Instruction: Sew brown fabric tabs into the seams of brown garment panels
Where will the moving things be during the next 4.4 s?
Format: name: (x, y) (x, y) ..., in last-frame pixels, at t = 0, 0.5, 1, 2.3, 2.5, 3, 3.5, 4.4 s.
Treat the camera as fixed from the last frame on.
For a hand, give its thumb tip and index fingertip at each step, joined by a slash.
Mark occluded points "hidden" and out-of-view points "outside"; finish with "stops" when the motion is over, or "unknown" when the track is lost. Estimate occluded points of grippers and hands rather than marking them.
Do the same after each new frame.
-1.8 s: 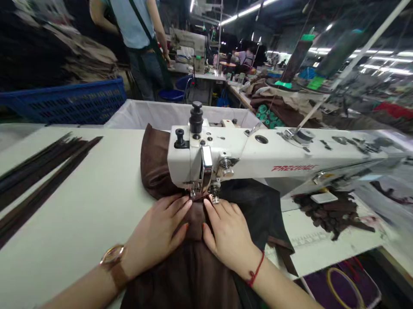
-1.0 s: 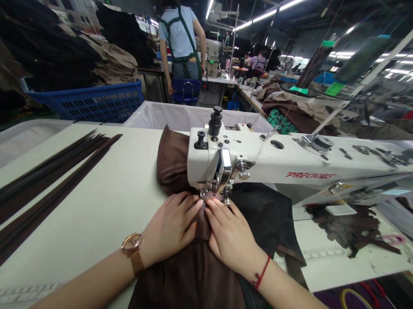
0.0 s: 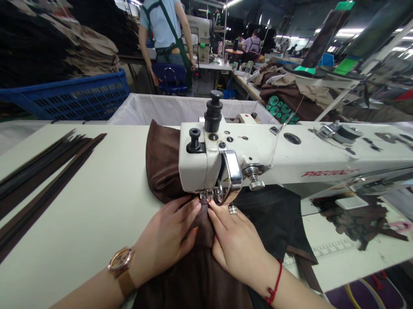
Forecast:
brown and black garment panel with beige pocket: (203, 233) (205, 232) (204, 230) (203, 228) (204, 229) (219, 232) (221, 231) (224, 259)
left hand: (194, 227)/(202, 205) (194, 227)/(204, 205) (194, 224)/(203, 210) (193, 218)/(202, 203) (194, 218)/(201, 206) (175, 267)/(189, 237) outside/(264, 275) outside
right hand: (219, 234)/(207, 210) (219, 234)/(206, 210) (219, 230)/(207, 207) (218, 225)/(205, 206) (218, 225)/(205, 205) (234, 212)/(225, 210) (219, 217)/(215, 199) (217, 219)/(212, 211)

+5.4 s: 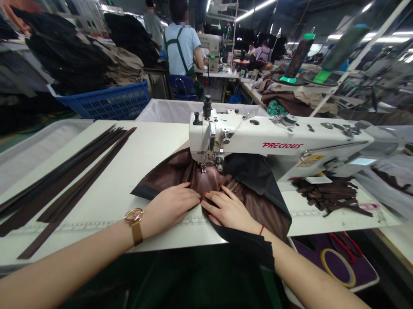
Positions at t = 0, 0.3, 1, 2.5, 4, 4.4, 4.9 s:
brown and black garment panel with beige pocket: (213, 187) (215, 186) (214, 185) (210, 181) (212, 177) (216, 199) (212, 195)
left hand: (192, 206)/(201, 205) (189, 199)/(201, 194) (193, 195)/(202, 193) (197, 212)/(205, 202) (173, 161)/(179, 164) (175, 208)/(177, 217) (197, 234)/(210, 225)
right hand: (209, 214)/(201, 204) (211, 216)/(202, 206) (211, 215)/(203, 205) (212, 206)/(204, 195) (251, 189)/(238, 184) (245, 228)/(228, 217) (253, 226)/(232, 214)

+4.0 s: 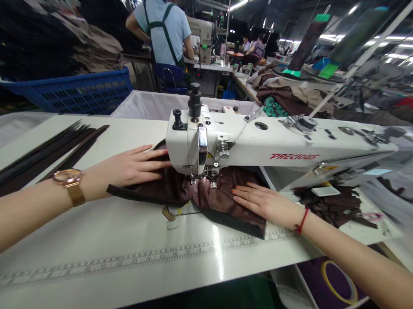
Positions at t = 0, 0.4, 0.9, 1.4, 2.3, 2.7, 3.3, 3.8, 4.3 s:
brown and black garment panel with beige pocket: (203, 193) (209, 226) (203, 218) (199, 222) (207, 213) (210, 222) (210, 223) (211, 220) (211, 218)
left hand: (150, 176)/(160, 177) (149, 249)/(153, 261) (183, 278)/(201, 263) (188, 284)/(204, 268) (159, 279)/(184, 260) (175, 282)/(187, 261) (183, 259)/(172, 268) (183, 286)/(192, 271) (178, 301)/(192, 272)
right hand: (251, 205)/(235, 199) (245, 262)/(224, 247) (255, 259)/(229, 241) (215, 198)/(215, 193) (202, 298)/(197, 250) (205, 296)/(197, 275) (206, 301)/(197, 281) (206, 305)/(197, 285) outside/(198, 287)

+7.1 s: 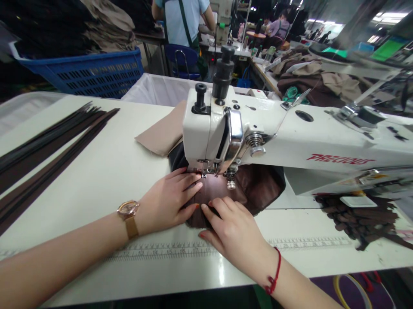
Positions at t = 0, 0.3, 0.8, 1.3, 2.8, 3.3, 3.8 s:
brown and black garment panel with beige pocket: (216, 187) (215, 188) (219, 193) (218, 192) (216, 187) (207, 179) (189, 168)
left hand: (195, 206)/(203, 188) (188, 218)/(199, 211) (184, 208)/(194, 199) (187, 230)/(201, 217) (193, 234)/(200, 212) (196, 213)/(202, 191) (193, 190)/(200, 179)
right hand: (201, 235)/(203, 208) (206, 261)/(206, 220) (207, 268)/(207, 227) unknown

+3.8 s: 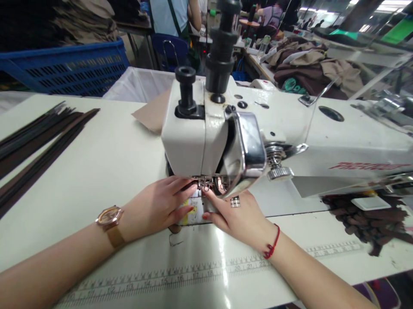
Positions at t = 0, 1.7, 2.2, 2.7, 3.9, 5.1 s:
brown and black garment panel with beige pocket: (184, 176) (97, 172) (111, 179) (130, 188) (52, 191) (97, 168)
small brown fabric tab: hidden hidden hidden outside (194, 206) (196, 187)
left hand: (189, 203)/(196, 188) (195, 220)/(206, 201) unknown
right hand: (205, 214)/(204, 192) (214, 198)/(212, 196) (378, 258)/(362, 242) outside (202, 225)/(195, 208) (205, 213)/(201, 209)

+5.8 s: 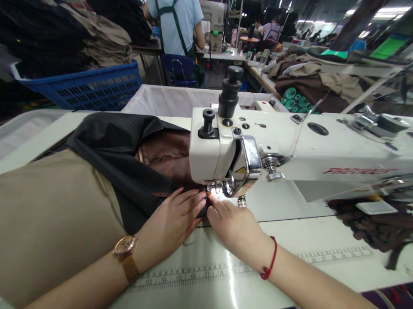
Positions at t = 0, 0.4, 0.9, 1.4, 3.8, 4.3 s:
brown and black garment panel with beige pocket: (119, 180) (124, 172) (127, 172) (119, 176) hidden hidden
right hand: (216, 214)/(212, 211) (225, 202)/(223, 204) (238, 183)/(236, 197) (233, 189)/(231, 193) unknown

